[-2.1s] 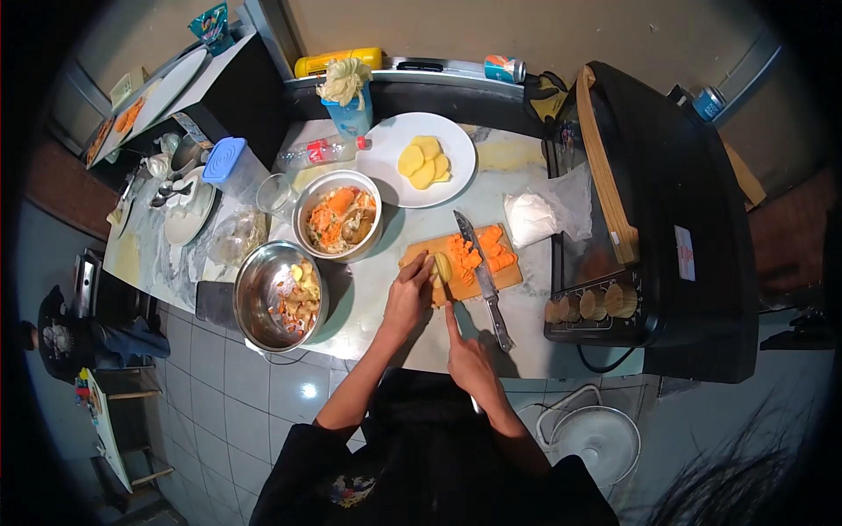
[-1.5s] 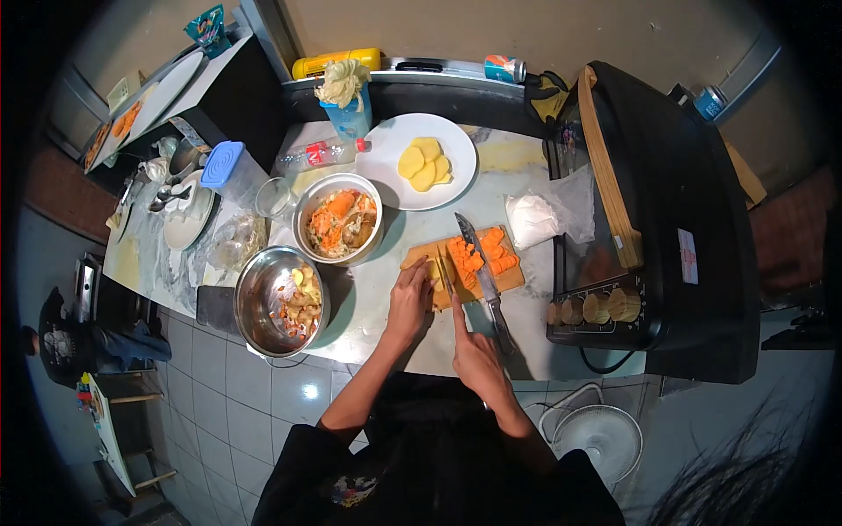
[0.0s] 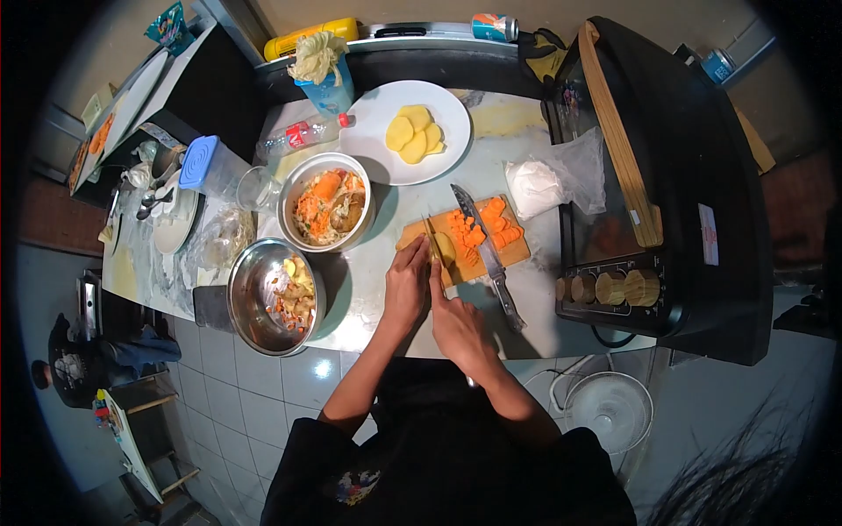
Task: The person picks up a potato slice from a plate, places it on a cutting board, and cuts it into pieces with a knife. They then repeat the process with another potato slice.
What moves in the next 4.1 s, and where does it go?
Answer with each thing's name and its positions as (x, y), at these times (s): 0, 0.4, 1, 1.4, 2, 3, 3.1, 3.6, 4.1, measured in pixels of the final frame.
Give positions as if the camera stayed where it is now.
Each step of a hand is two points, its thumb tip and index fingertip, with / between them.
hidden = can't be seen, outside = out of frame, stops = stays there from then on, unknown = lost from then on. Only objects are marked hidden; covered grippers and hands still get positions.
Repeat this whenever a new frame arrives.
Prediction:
kitchen knife with pale handle: (437, 259) (434, 261) (436, 261) (438, 260) (438, 256) (434, 245) (433, 245) (442, 268) (459, 302)
right hand: (446, 316)/(442, 261) (445, 317)/(442, 262) (448, 317)/(444, 260) (448, 315)/(445, 260) (451, 316)/(446, 260) (454, 301)/(440, 248) (453, 296)/(440, 245) (460, 317)/(445, 264) (479, 360)/(466, 308)

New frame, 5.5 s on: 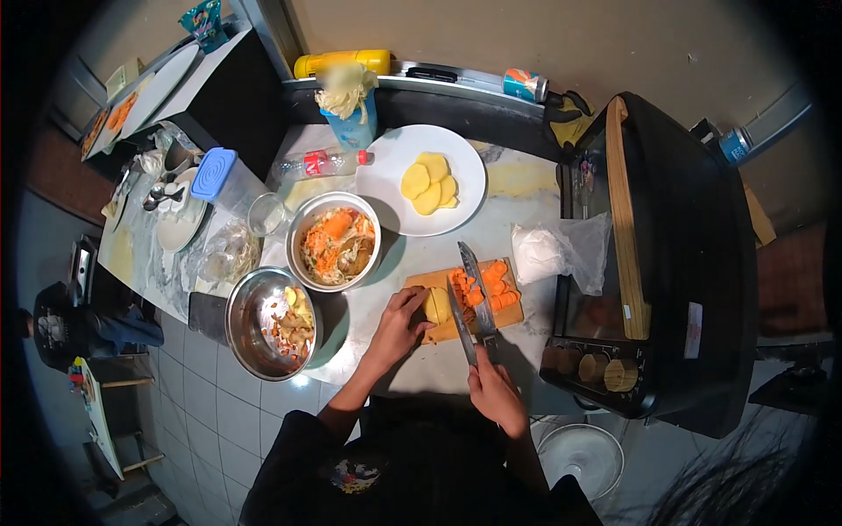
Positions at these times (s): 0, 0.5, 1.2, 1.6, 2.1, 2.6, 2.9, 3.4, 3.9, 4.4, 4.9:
kitchen knife with pale handle: (468, 345) (451, 334) (446, 342) (446, 331) (452, 326) (445, 327) stops
right hand: (472, 374)/(475, 343) (454, 371)/(456, 343) (444, 364)/(451, 369) (452, 346)/(450, 359) (460, 340)/(454, 358) (452, 341)/(447, 358) (451, 342)/(449, 360) (447, 341)/(448, 364) (448, 341)/(451, 365) (444, 341)/(450, 363) (443, 336)/(450, 359)

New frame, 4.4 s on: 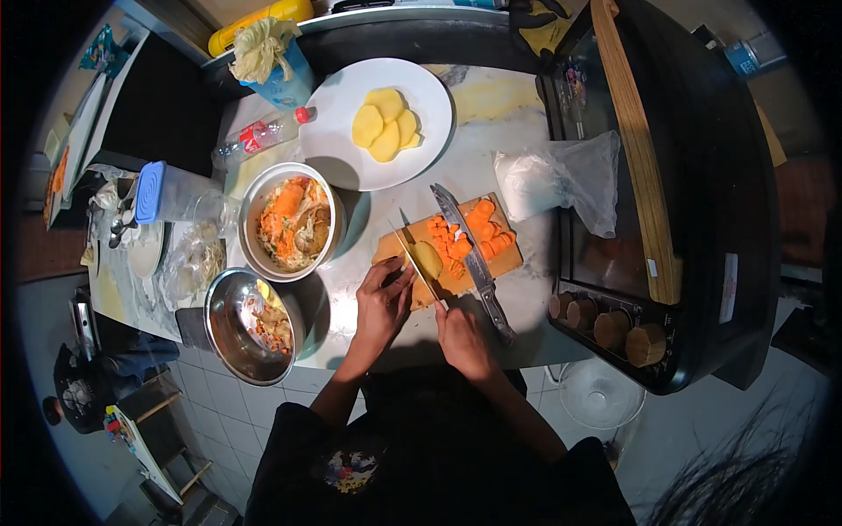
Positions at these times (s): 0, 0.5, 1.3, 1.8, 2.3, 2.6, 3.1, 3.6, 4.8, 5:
kitchen knife with pale handle: (430, 289) (429, 286) (437, 293) (442, 296) (466, 324) (477, 337) (452, 305) (432, 290) stops
right hand: (434, 305)/(446, 327) (432, 299)/(446, 320) (441, 307)/(455, 328) (448, 310)/(461, 332) (473, 342)/(487, 360) (487, 351)/(500, 372) (458, 320)/(465, 343) (439, 306)/(449, 327) (433, 311)/(450, 328) (433, 310)/(449, 326)

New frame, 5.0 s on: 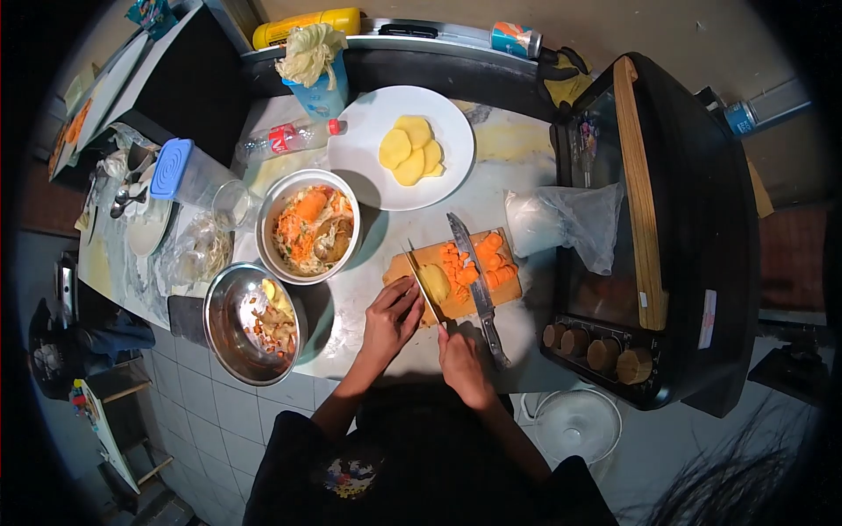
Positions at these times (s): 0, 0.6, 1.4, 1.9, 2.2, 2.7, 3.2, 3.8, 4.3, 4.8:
kitchen knife with pale handle: (434, 312) (445, 323) (468, 356) (446, 320) (443, 320) (432, 314) (429, 314) (427, 313) (437, 318) (466, 327)
right hand: (437, 330)/(448, 347) (452, 339)/(462, 362) (474, 372)/(481, 391) (452, 332)/(461, 359) (448, 334)/(451, 353) (437, 328)/(443, 345) (435, 330)/(442, 346) (432, 330)/(442, 349) (442, 331)/(451, 351) (473, 343)/(477, 366)

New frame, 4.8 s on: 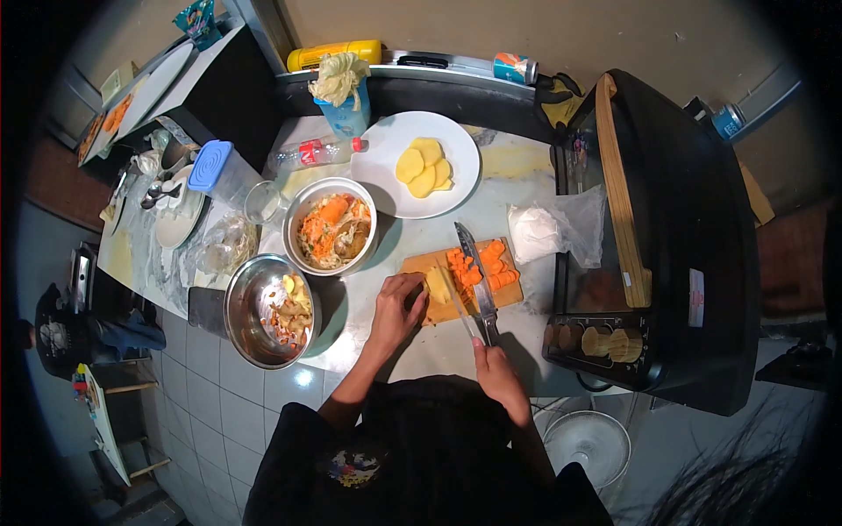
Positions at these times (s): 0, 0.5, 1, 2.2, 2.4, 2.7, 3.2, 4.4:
left hand: (422, 294)/(421, 278) (425, 293)/(425, 270) (433, 294)/(423, 272) (446, 297)/(431, 265) (447, 297)/(431, 266) (448, 295)/(428, 265) (446, 293)/(431, 266) (453, 293)/(439, 268)

